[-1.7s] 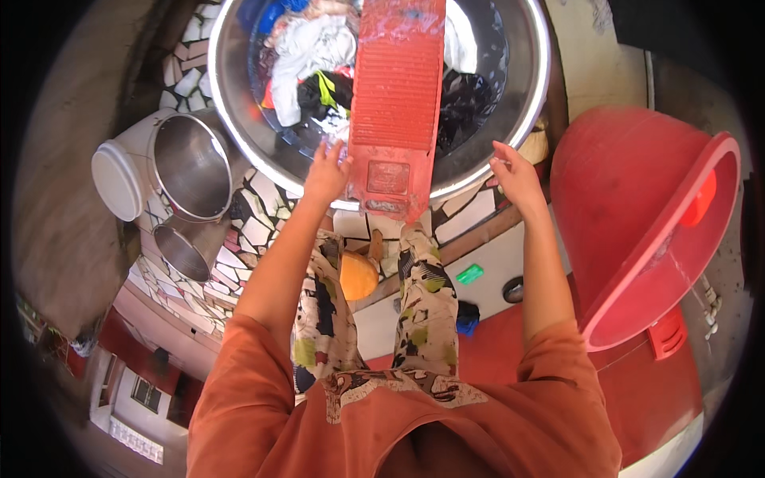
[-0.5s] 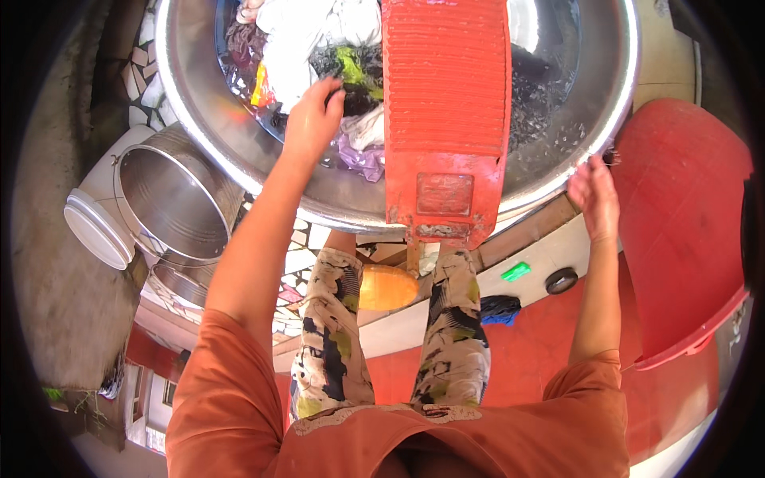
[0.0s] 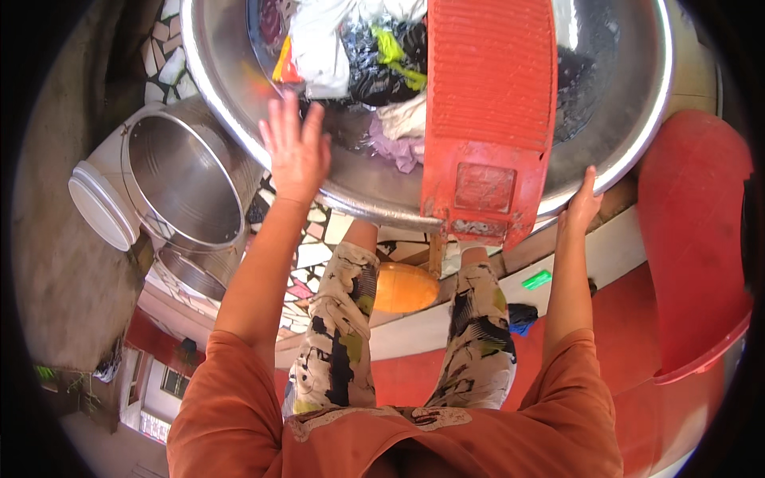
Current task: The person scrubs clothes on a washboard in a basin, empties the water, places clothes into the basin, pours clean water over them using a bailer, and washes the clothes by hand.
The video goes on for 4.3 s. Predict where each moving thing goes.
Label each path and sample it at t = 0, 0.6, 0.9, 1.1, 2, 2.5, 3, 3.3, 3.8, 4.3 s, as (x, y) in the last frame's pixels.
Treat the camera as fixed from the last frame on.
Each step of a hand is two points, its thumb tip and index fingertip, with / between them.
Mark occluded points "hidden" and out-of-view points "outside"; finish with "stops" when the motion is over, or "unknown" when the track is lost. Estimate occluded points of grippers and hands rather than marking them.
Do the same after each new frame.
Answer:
large steel basin: (426, 66) (434, 77) (441, 89) (438, 107) (435, 94) (484, 90) stops
long red washboard: (490, 102) (490, 102) (490, 102) (490, 102) (490, 102) (490, 102) (560, 217) (623, 377) (629, 419) (672, 374)
steel bucket: (186, 177) (186, 177) (186, 177) (186, 177) (180, 184) (174, 202) stops
left hand: (321, 138)/(309, 106) (294, 155)/(298, 166) (318, 177)/(323, 186) (315, 185)/(320, 196) (246, 215)/(233, 201) (280, 254)/(248, 235) (270, 296)/(254, 276) (253, 289)/(244, 268) (248, 284)/(246, 269) (321, 295)/(320, 279)
right hand: (588, 166)/(591, 171) (586, 148)/(579, 149) (594, 158)/(593, 152) (582, 178)/(583, 172) (565, 208)/(566, 211) (514, 215)/(546, 199) (556, 300)/(563, 277) (583, 444)/(590, 443) (618, 445)/(623, 443) (658, 388)/(661, 386)

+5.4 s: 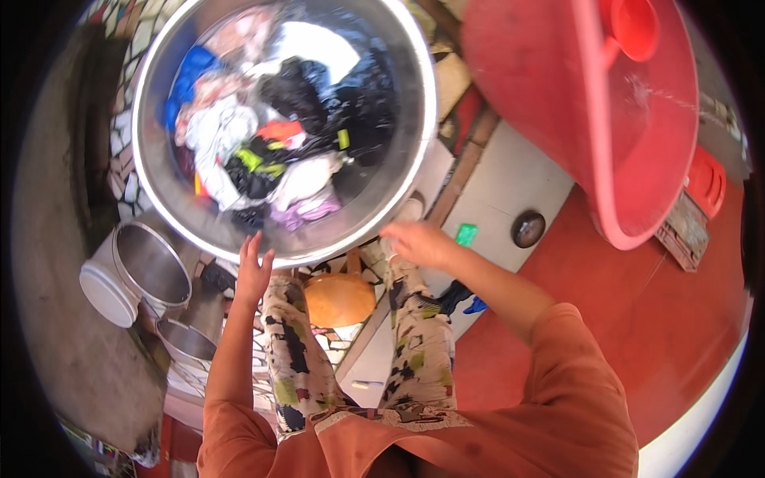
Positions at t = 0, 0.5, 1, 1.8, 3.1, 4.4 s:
black garment: (313, 98) (313, 98) (313, 98) (323, 116) (326, 148) (317, 126)
black and neon green garment: (256, 166) (256, 166) (299, 166) (258, 170) (226, 193) (226, 193)
left hand: (270, 252)/(258, 231) (265, 184)/(244, 162) (292, 181)/(281, 176) (238, 161)/(233, 154) (296, 107)/(293, 100) (304, 100)/(303, 83)
right hand: (400, 246)/(389, 233) (296, 162)/(300, 126) (337, 162)/(340, 140) (339, 122)/(344, 111) (337, 115)/(343, 106) (327, 136)/(332, 104)

